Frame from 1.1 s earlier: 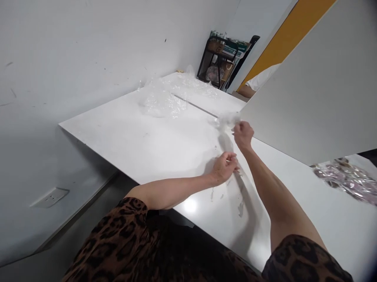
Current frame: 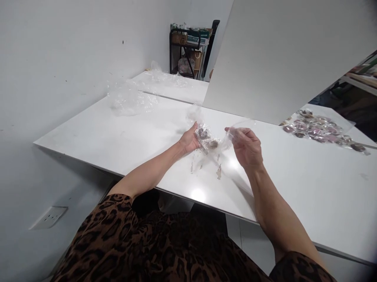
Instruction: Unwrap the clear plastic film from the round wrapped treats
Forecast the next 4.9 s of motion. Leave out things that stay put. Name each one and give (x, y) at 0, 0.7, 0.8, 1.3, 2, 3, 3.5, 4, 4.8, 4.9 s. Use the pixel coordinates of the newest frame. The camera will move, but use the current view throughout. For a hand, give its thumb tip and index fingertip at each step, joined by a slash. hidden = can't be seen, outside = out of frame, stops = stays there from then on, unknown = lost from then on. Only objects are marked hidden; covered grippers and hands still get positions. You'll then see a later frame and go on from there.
clear plastic film: (213, 138) (218, 158) (221, 163) (218, 160) (226, 162) (241, 82) (192, 90) (167, 94) (166, 143) (160, 145)
dark round wrapped treat: (203, 133) (206, 133) (207, 130) (209, 131) hidden (209, 143) (206, 144) (207, 148) hidden hidden
golden round wrapped treat: (213, 144) (211, 146) (212, 145) hidden hidden (207, 168) stops
left hand: (198, 120)/(205, 126) (205, 126)/(206, 127) (207, 132)/(206, 130) (216, 133)/(215, 131) (209, 105)/(205, 111) outside unknown
right hand: (237, 134)/(236, 136) (208, 147)/(212, 134) (214, 142)/(217, 134) (212, 143)/(213, 133) (221, 135)/(223, 136) (235, 136)/(234, 133) (213, 142)/(210, 136) (209, 148)/(207, 146) (187, 151)/(195, 121) (184, 152)/(190, 122)

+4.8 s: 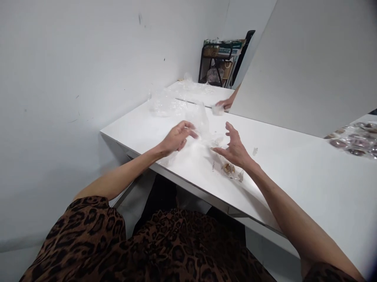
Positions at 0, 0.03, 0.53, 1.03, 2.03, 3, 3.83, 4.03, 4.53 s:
clear plastic film: (218, 110) (218, 110) (218, 110) (218, 110) (231, 127) (250, 121) (241, 124) (228, 117) (233, 121)
right hand: (211, 149)/(222, 123) (208, 148)/(216, 124) (215, 146)/(209, 137) (243, 151)/(242, 148) (244, 147)/(256, 132) (270, 116)/(256, 124) unknown

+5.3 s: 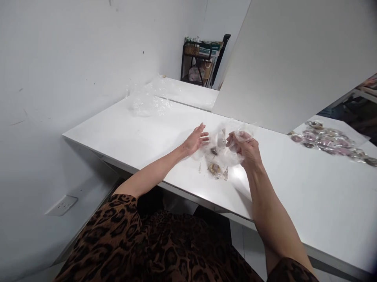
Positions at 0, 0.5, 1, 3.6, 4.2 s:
clear plastic film: (229, 141) (243, 131) hidden hidden (167, 91)
tan round wrapped treat: (222, 136) (221, 136) hidden (200, 147) (202, 149)
left hand: (206, 124)/(207, 128) (214, 145)/(213, 140) (218, 124)/(219, 129) unknown
right hand: (230, 135)/(230, 138) (247, 124)/(247, 126) unknown

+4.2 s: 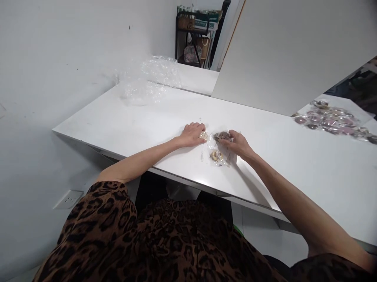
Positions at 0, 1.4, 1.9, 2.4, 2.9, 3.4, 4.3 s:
dark round wrapped treat: (220, 138) (322, 122) hidden hidden hidden hidden hidden
golden round wrapped treat: (217, 157) (224, 158) (242, 162) (265, 171) hidden hidden hidden
tan round wrapped treat: (203, 136) (229, 151) (247, 155) (270, 164) hidden hidden hidden
dark round wrapped treat: (225, 136) (326, 121) hidden hidden hidden hidden hidden
heap of crumpled clear film: (141, 89) (141, 89) (141, 89) (141, 89) (141, 89) (141, 89) (155, 72)
left hand: (205, 140)/(204, 133) (232, 166)/(230, 152) (247, 166)/(243, 151) (259, 171)/(256, 151) (246, 151)/(244, 146) (230, 136)/(232, 127) (164, 85)/(150, 76)
right hand: (217, 139)/(225, 140) (323, 109)/(323, 115) (255, 152)/(247, 149) (271, 162)/(267, 168) (313, 110)/(313, 113) (223, 137)/(223, 139) (190, 145)/(186, 148)

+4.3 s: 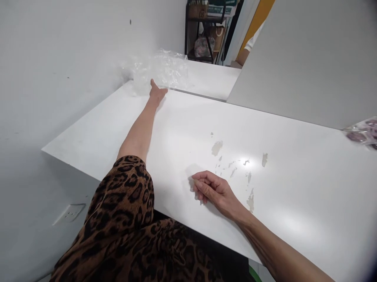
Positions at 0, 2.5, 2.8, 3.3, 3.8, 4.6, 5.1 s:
clear plastic film: hidden (212, 97) (212, 97) (210, 98) (227, 137) (229, 138) (267, 135)
left hand: (168, 88)/(152, 78) (231, 147)/(231, 146) (231, 147)/(231, 145) (234, 150)/(233, 148) (232, 125)/(230, 124) (211, 114)/(217, 125) unknown
right hand: (197, 182)/(192, 181) (376, 129)/outside (302, 117)/(299, 111) (213, 103)/(213, 100) (236, 145)/(236, 136) (250, 140)/(248, 140) (307, 134)/(313, 131)

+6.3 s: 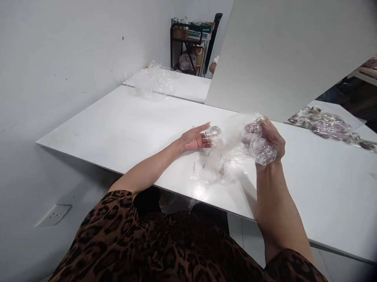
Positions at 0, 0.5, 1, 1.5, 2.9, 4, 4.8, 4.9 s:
clear plastic film: (236, 145) (222, 138) (219, 146) (218, 146) (266, 105) (270, 95) (147, 42) (149, 63)
tan round wrapped treat: (211, 135) (197, 132) (199, 138) (199, 140) (209, 148) stops
left hand: (210, 123)/(213, 127) (199, 124)/(198, 120) (207, 125)/(205, 125) (208, 120)/(208, 127) (224, 62)/(211, 70) (239, 105)/(228, 109) (151, 38)/(154, 53) unknown

